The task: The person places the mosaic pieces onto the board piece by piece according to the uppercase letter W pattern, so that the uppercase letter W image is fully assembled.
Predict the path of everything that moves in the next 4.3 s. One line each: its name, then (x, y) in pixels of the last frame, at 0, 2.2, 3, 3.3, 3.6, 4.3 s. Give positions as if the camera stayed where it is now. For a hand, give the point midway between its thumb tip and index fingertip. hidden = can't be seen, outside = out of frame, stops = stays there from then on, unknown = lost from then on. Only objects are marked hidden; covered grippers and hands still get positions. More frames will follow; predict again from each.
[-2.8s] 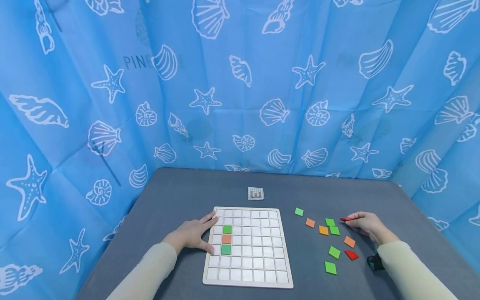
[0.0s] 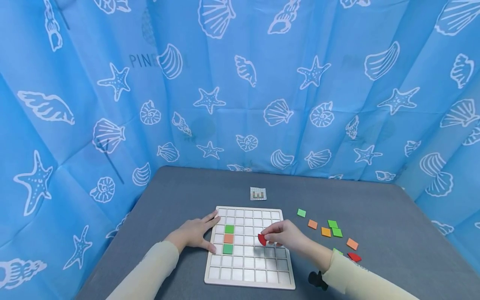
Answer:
red quarter-circle tile: (262, 239) hidden (228, 260) stops

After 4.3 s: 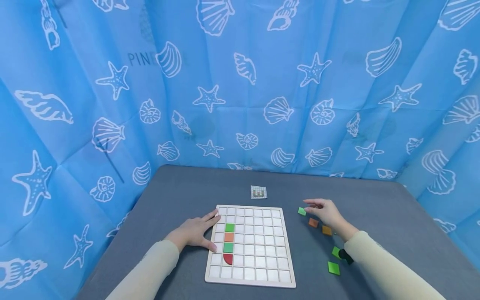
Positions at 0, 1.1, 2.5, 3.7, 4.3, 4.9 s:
mint green square tile: (302, 211) (302, 210) (300, 209) (258, 239) (244, 256) (239, 260)
right hand: (309, 206) (306, 211) (305, 211) (264, 238) (250, 255) (244, 257)

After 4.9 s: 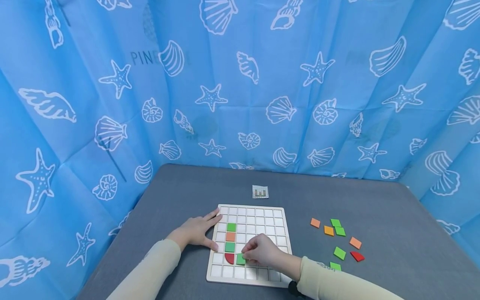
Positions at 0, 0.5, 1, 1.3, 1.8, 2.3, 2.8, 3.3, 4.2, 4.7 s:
right hand: (246, 257) (248, 256) (263, 244) (273, 235) (286, 228) (299, 222) (314, 221) (319, 223) (322, 225) (324, 223)

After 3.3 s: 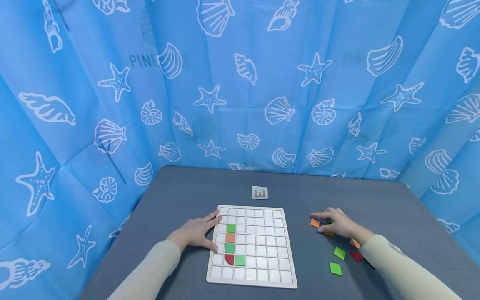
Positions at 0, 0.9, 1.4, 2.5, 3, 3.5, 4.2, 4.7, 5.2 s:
salmon orange square tile: (315, 223) (317, 222) (315, 221) (303, 216) (291, 219) (278, 226) (262, 236) (256, 237) (254, 237)
right hand: (319, 223) (321, 225) (324, 223) (310, 217) (297, 220) (284, 227) (269, 236) (263, 236) (260, 236)

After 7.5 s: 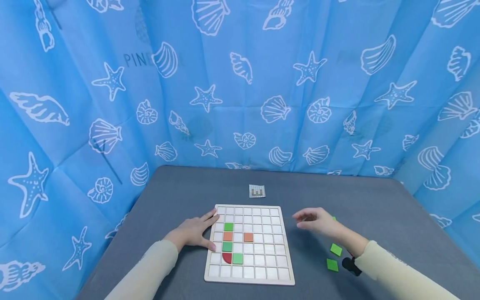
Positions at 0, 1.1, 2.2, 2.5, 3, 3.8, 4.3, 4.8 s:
bright green square tile: (336, 249) (336, 249) (330, 236) (322, 226) (307, 218) (287, 222) (274, 230) (262, 241)
right hand: (299, 222) (338, 249) (335, 235) (327, 226) (311, 218) (291, 221) (279, 229) (269, 240)

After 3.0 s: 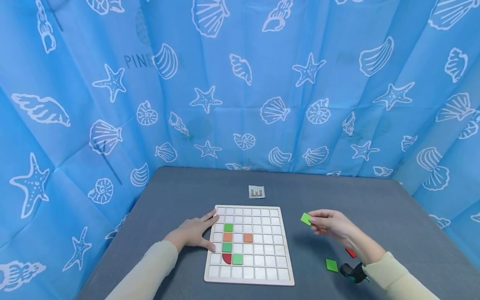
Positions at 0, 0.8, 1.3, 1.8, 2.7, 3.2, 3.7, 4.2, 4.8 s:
bright green square tile: (306, 218) (287, 223) (273, 231) (262, 242) (251, 249) stops
right hand: (310, 219) (291, 222) (279, 229) (269, 240) (257, 245) (257, 246) (258, 246) (271, 238) (304, 220)

